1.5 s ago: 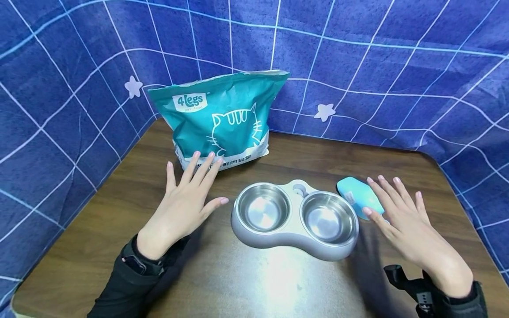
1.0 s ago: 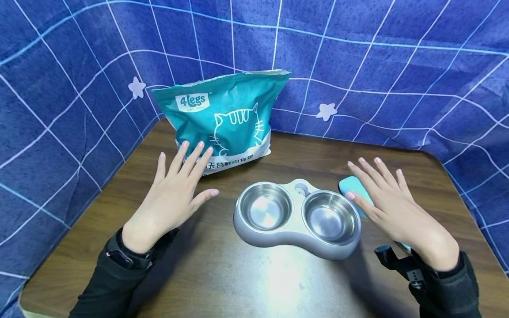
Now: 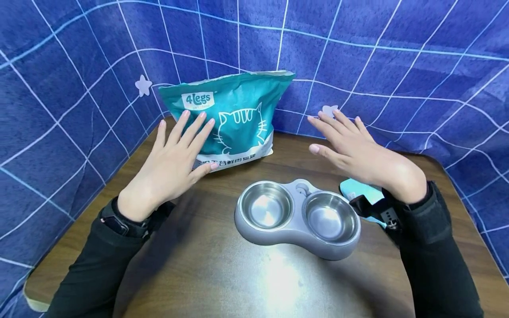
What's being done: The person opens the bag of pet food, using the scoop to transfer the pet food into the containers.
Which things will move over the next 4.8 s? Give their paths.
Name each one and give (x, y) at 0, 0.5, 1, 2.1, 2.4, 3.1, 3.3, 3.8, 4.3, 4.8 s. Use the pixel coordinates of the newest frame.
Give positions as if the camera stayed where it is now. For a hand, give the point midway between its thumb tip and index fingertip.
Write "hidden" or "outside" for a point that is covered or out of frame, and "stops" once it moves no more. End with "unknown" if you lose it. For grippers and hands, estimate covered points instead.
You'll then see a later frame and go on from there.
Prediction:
left hand: (210, 142) (204, 111) (200, 76) (221, 75) (220, 77) (219, 77) (220, 78) (221, 81) (226, 86) (221, 75)

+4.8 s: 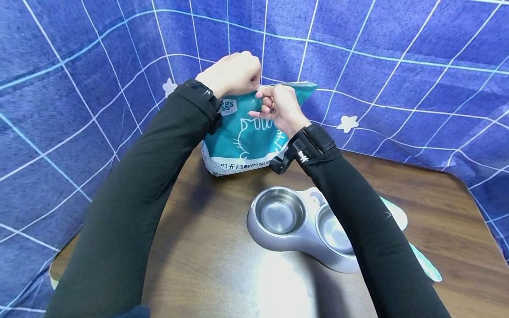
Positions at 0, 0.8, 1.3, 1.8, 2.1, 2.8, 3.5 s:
left hand: (246, 82) (237, 56) (236, 57) (222, 84) (204, 94) (201, 102) (201, 109)
right hand: (254, 93) (263, 125) (261, 127) (266, 115) (285, 94) (297, 86) (303, 94)

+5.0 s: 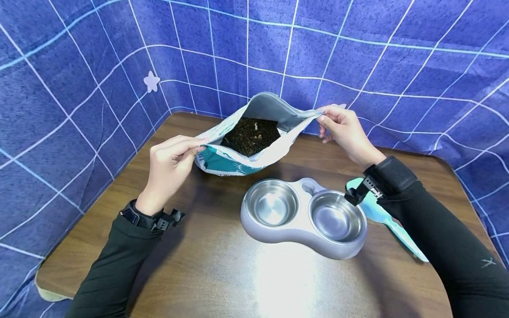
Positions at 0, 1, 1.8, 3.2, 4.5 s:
teal and white pet food bag: (248, 140) (251, 151) (252, 152) (258, 150) (258, 151)
light blue plastic scoop: (371, 204) (371, 204) (371, 204) (371, 204) (386, 199)
left hand: (199, 143) (202, 162) (207, 164) (212, 163) (212, 165)
right hand: (309, 117) (317, 136) (319, 139) (396, 224) (395, 228)

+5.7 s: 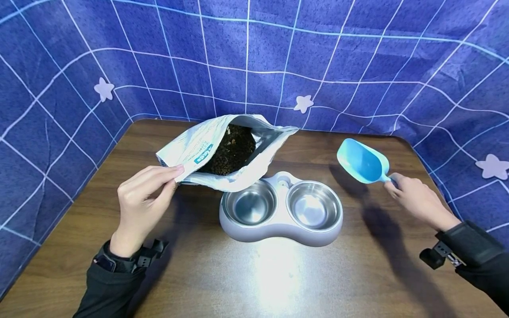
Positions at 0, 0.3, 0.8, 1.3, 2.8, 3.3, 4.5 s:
light blue plastic scoop: (367, 163) (363, 161) (360, 148) (351, 138) (291, 146) (276, 145) (243, 138)
right hand: (384, 185) (383, 181) (385, 173) (383, 160) (323, 148) (302, 150) (274, 141)

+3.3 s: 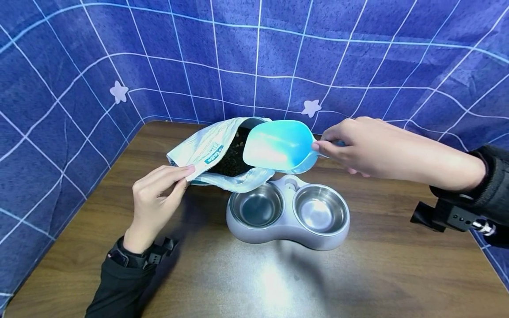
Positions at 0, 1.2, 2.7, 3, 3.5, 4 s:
light blue plastic scoop: (286, 147) (256, 139) (248, 139) (247, 142) (246, 145) (243, 148)
left hand: (184, 172) (183, 172) (182, 167) (182, 166) (181, 165) (183, 162)
right hand: (311, 152) (283, 143) (261, 140) (257, 141) (253, 143) (245, 142)

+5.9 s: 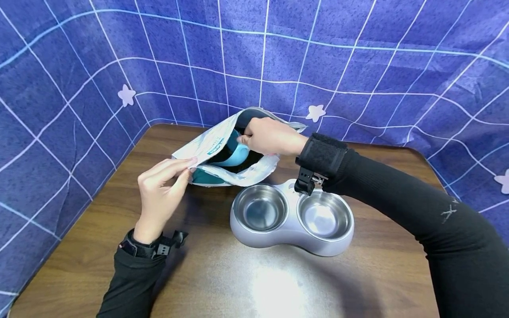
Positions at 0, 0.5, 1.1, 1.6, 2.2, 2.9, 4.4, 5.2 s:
light blue plastic scoop: (233, 152) (236, 147) (240, 141) (246, 139) (247, 136) (247, 134) (244, 131) (245, 129)
left hand: (187, 163) (185, 161) (184, 159) (184, 159) (184, 160) (182, 159) (178, 155) (179, 154)
right hand: (240, 147) (252, 144) (261, 140) (267, 139) (265, 135) (264, 132) (264, 130) (273, 130)

